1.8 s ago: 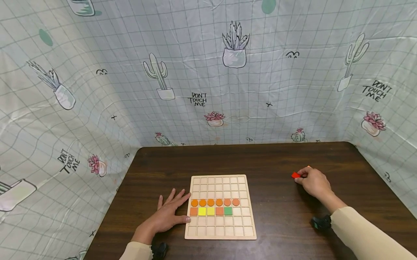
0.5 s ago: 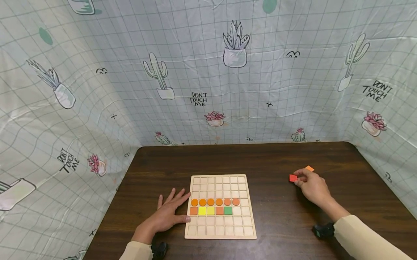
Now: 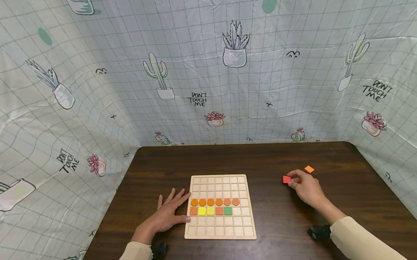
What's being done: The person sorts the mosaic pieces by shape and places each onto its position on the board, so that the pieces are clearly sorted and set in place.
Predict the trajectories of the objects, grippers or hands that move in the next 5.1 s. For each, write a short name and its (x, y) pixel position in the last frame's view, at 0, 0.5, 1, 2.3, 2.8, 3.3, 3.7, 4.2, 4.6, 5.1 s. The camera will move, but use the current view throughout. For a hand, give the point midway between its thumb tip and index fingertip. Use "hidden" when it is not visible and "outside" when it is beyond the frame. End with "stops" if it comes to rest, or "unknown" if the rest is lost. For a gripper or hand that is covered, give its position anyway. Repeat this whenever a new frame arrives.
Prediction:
red square mosaic tile: (287, 179) (284, 182) (276, 187) (255, 194) (249, 198) (242, 203) (239, 206) (238, 209) stops
right hand: (289, 178) (285, 181) (277, 186) (258, 194) (251, 198) (245, 202) (242, 205) (241, 208) stops

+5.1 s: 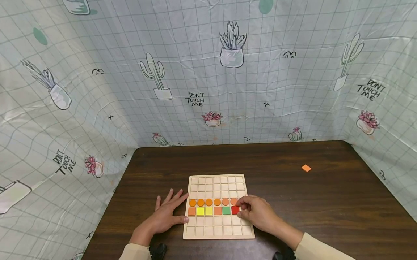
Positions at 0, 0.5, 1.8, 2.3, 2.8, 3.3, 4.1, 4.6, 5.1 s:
right hand: (238, 209) (238, 209) (249, 196) (274, 177) (296, 165) (305, 165) (305, 167) stops

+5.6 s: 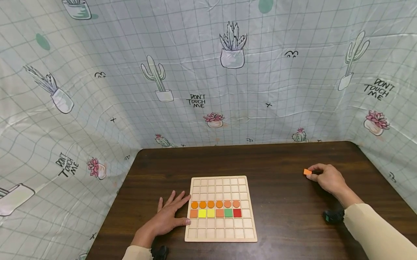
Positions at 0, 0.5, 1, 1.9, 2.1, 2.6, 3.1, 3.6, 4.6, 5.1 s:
orange square mosaic tile: (308, 172) (313, 170) (312, 171) (307, 175) (304, 178) (298, 181) (295, 182) (295, 182) (289, 183) (276, 190)
right hand: (308, 172) (313, 168) (313, 168) (307, 174) (305, 176) (298, 179) (295, 181) (296, 181) (290, 183) (277, 189)

